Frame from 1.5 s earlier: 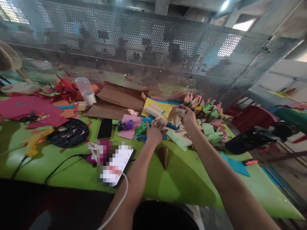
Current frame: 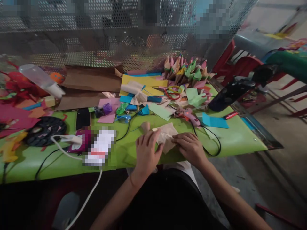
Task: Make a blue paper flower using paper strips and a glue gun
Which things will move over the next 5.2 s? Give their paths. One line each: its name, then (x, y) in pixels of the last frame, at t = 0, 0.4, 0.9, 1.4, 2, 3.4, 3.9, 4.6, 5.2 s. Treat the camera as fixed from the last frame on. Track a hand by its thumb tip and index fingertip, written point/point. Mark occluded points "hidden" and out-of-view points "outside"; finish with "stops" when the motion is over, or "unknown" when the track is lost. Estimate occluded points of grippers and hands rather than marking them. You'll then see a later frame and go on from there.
beige tissue piece: (166, 136) (166, 136) (166, 136) (166, 136) (169, 137) (170, 137) (169, 134) (173, 129) (173, 116)
left hand: (160, 143)/(159, 130) (163, 153)/(165, 149) (157, 146)/(156, 149) (158, 149)/(163, 146) (161, 146)/(163, 146) (162, 142)/(162, 139) (160, 135)/(162, 130) (159, 135)/(159, 135) (146, 133)/(141, 125)
right hand: (178, 142)/(170, 142) (176, 146)/(172, 147) (177, 141)/(176, 142) (179, 143)/(174, 143) (179, 141)/(178, 142) (179, 139)/(175, 138) (179, 133)/(176, 131) (174, 136)/(172, 123) (167, 118)/(168, 117)

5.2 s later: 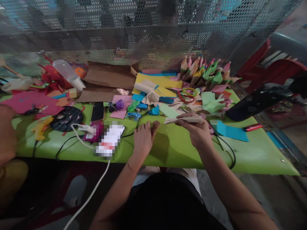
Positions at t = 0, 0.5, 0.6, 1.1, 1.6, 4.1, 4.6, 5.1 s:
brown paper cone: (155, 127) (158, 123) (158, 122) (163, 118) (164, 119) (160, 116) (161, 117) (162, 118)
beige tissue piece: (185, 119) (182, 115) (181, 117) (179, 114) (173, 117) hidden hidden hidden
left hand: (153, 132)/(149, 123) (156, 129)/(158, 125) (158, 128)/(159, 124) (165, 125)/(167, 119) (173, 124)/(170, 122) (169, 124)/(164, 120) unknown
right hand: (178, 120)/(178, 119) (175, 115)/(175, 115) (172, 117)/(174, 117) (170, 116)/(169, 115) (170, 118)/(167, 118) (163, 123)/(162, 121) (160, 128)/(160, 130) (163, 125)/(161, 123)

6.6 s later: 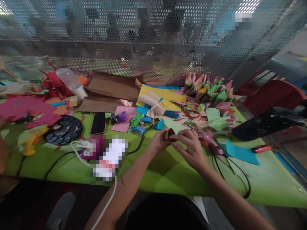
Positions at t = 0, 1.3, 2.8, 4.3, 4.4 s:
brown paper cone: (169, 134) (155, 127) (149, 134) stops
beige tissue piece: (156, 112) (175, 136) (183, 156) stops
left hand: (176, 141)/(170, 137) (169, 131)/(160, 129) (175, 167)/(175, 166) (172, 158)/(174, 156) (174, 161)/(174, 157)
right hand: (173, 140)/(170, 138) (180, 131)/(181, 122) (192, 160)/(190, 162) (190, 157)/(187, 157) (190, 159)/(187, 158)

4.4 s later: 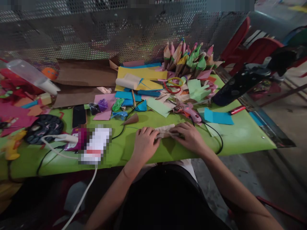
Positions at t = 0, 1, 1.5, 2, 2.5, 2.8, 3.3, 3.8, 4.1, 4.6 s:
brown paper cone: (132, 119) (132, 119) (134, 120) (142, 109) (149, 112) (151, 114) (149, 113) (150, 117) (151, 117) (151, 115)
beige tissue piece: (165, 131) (169, 125) (169, 116) (163, 113) (157, 106) (158, 109) (151, 112) hidden hidden hidden
left hand: (158, 138)/(158, 135) (156, 128)/(157, 128) (134, 125)/(131, 117) (144, 115)/(143, 106) (154, 116)/(155, 106) (154, 117)/(154, 114) (152, 117)/(153, 115) (152, 121)/(152, 119) (156, 121)/(153, 120) (155, 120)/(153, 118)
right hand: (172, 134)/(170, 133) (172, 126)/(171, 118) (161, 118)/(162, 118) (155, 110)/(149, 108) (154, 112)/(152, 113) (155, 110)/(158, 115) (156, 113)/(149, 112) (149, 119)/(149, 120) (155, 113)/(152, 116) (153, 115)/(151, 117)

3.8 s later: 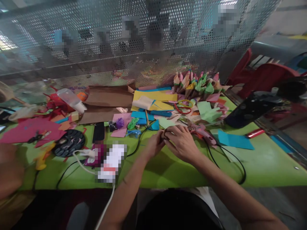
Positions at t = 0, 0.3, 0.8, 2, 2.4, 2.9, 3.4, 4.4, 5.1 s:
right hand: (164, 138)/(164, 139) (169, 133)/(167, 136) (168, 135)/(167, 137) (167, 138)/(163, 133) (165, 140)/(163, 138) (167, 138)/(163, 136) (164, 142)/(161, 141) (163, 142)/(161, 138) (166, 136)/(163, 131)

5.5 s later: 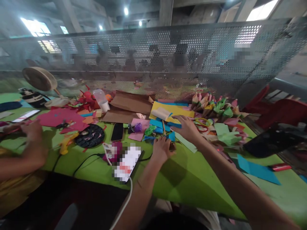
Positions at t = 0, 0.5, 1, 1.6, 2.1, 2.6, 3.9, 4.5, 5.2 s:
beige tissue roll: (161, 114) (158, 114) (160, 121) (163, 134) (168, 137) (163, 136) (172, 140) (179, 132) (200, 124)
left hand: (175, 153)/(170, 144) (167, 133)/(164, 131) unknown
right hand: (172, 127)/(171, 118) (163, 119)/(162, 114) (167, 143)/(167, 138) (184, 123)/(180, 123) (195, 118)/(187, 124) (190, 122)/(190, 124) (190, 124)/(189, 122) (192, 122)/(188, 126) (213, 115)/(210, 120)

